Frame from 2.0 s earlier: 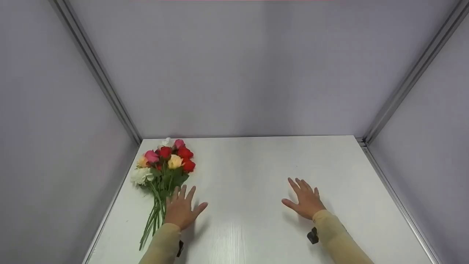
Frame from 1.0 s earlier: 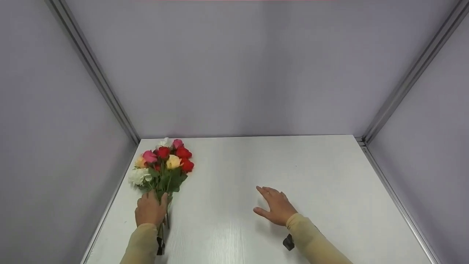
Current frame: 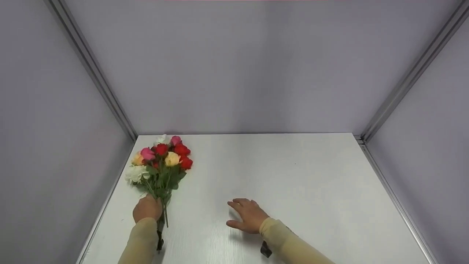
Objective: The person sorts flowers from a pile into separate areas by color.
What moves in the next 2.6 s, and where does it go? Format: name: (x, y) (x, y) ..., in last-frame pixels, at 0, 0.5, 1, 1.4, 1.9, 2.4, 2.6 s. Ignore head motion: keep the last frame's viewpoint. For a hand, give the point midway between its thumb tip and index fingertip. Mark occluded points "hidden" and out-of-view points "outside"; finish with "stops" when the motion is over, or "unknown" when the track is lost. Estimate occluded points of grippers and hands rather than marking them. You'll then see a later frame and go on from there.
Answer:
white flower sprig with two blooms: (141, 179) (141, 181) (146, 186) (147, 190) (155, 190) (159, 188) (166, 185)
left hand: (154, 202) (150, 199) (159, 194) (166, 197) (177, 197) (190, 194) (196, 194)
right hand: (226, 213) (222, 219) (215, 225) (207, 220) (208, 219) (216, 217) (218, 220)

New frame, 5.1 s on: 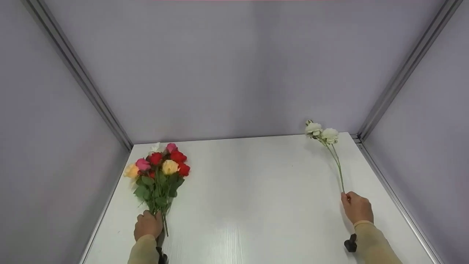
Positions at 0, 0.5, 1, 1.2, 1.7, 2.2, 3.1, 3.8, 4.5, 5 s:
white flower sprig with two blooms: (329, 147) (341, 151) (340, 156) stops
pink rose: (144, 168) (144, 168) (144, 168) (144, 168) (144, 168) (144, 168) (144, 168) (143, 172) (144, 169) (170, 162)
left hand: (152, 214) (152, 212) (152, 212) (152, 212) (152, 212) (152, 212) (150, 213) (151, 217) (161, 205) (189, 198)
right hand: (342, 197) (350, 197) (351, 200) (349, 200) (346, 197) (346, 197) (334, 188) (320, 193) (306, 194) (289, 195)

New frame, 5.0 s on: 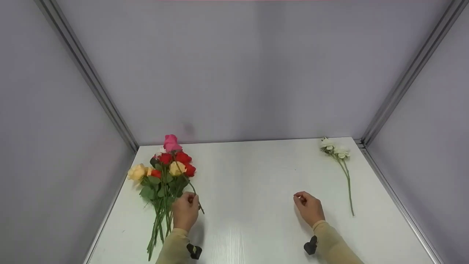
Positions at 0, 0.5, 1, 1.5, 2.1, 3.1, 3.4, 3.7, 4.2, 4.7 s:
pink rose: (178, 163) (221, 163) (235, 167) (232, 173) (268, 162) (302, 161) (301, 162) stops
left hand: (196, 197) (235, 199) (252, 205) (253, 208) (211, 207) (161, 215) stops
right hand: (293, 197) (261, 207) (253, 219) (257, 222) (286, 205) (309, 191) (308, 190) (307, 190) (305, 193) (304, 193)

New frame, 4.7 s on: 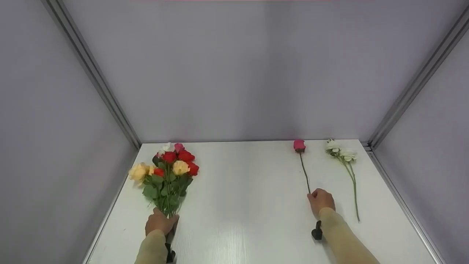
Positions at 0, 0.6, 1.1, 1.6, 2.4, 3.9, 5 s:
yellow rose with leaves: (147, 184) (147, 184) (147, 184) (146, 187) (143, 185) (229, 164) (237, 166)
left hand: (165, 215) (166, 215) (159, 214) (157, 214) (151, 210) (236, 199) (246, 201)
right hand: (309, 196) (310, 196) (309, 192) (295, 196) (293, 203) (250, 216) (250, 222)

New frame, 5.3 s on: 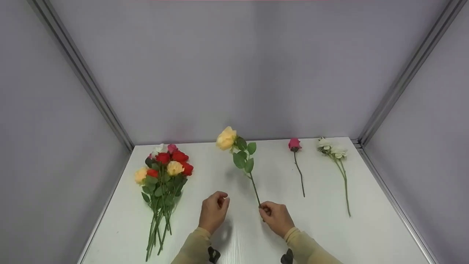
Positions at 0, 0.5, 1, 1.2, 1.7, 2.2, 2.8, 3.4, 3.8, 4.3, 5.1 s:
yellow rose with leaves: (244, 159) (263, 152) (264, 151) (266, 153) (268, 157) (264, 157) (261, 157) stops
left hand: (227, 198) (167, 203) (163, 216) (164, 217) (163, 217) (163, 217) (163, 217) (163, 217) (161, 214) (168, 211) (169, 208)
right hand: (257, 210) (269, 196) (268, 190) (270, 190) (272, 192) (269, 191) (267, 191) (267, 192) (266, 191) (249, 202) (230, 220)

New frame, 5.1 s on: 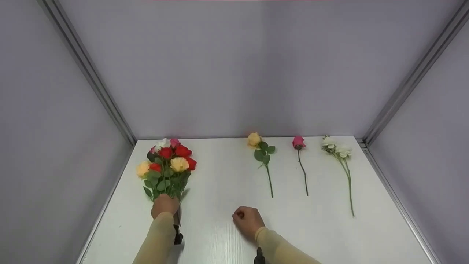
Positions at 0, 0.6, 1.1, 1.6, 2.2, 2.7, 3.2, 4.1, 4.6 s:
red rose: (166, 158) (186, 162) (176, 153) (181, 152) (211, 158) (223, 155) (238, 154) (226, 159) (225, 160)
left hand: (171, 203) (173, 201) (170, 193) (188, 186) (221, 188) (199, 193) (171, 206) (166, 216) (169, 221)
right hand: (232, 217) (233, 218) (232, 219) (224, 215) (220, 214) (230, 197) (236, 187) (226, 195) (227, 196)

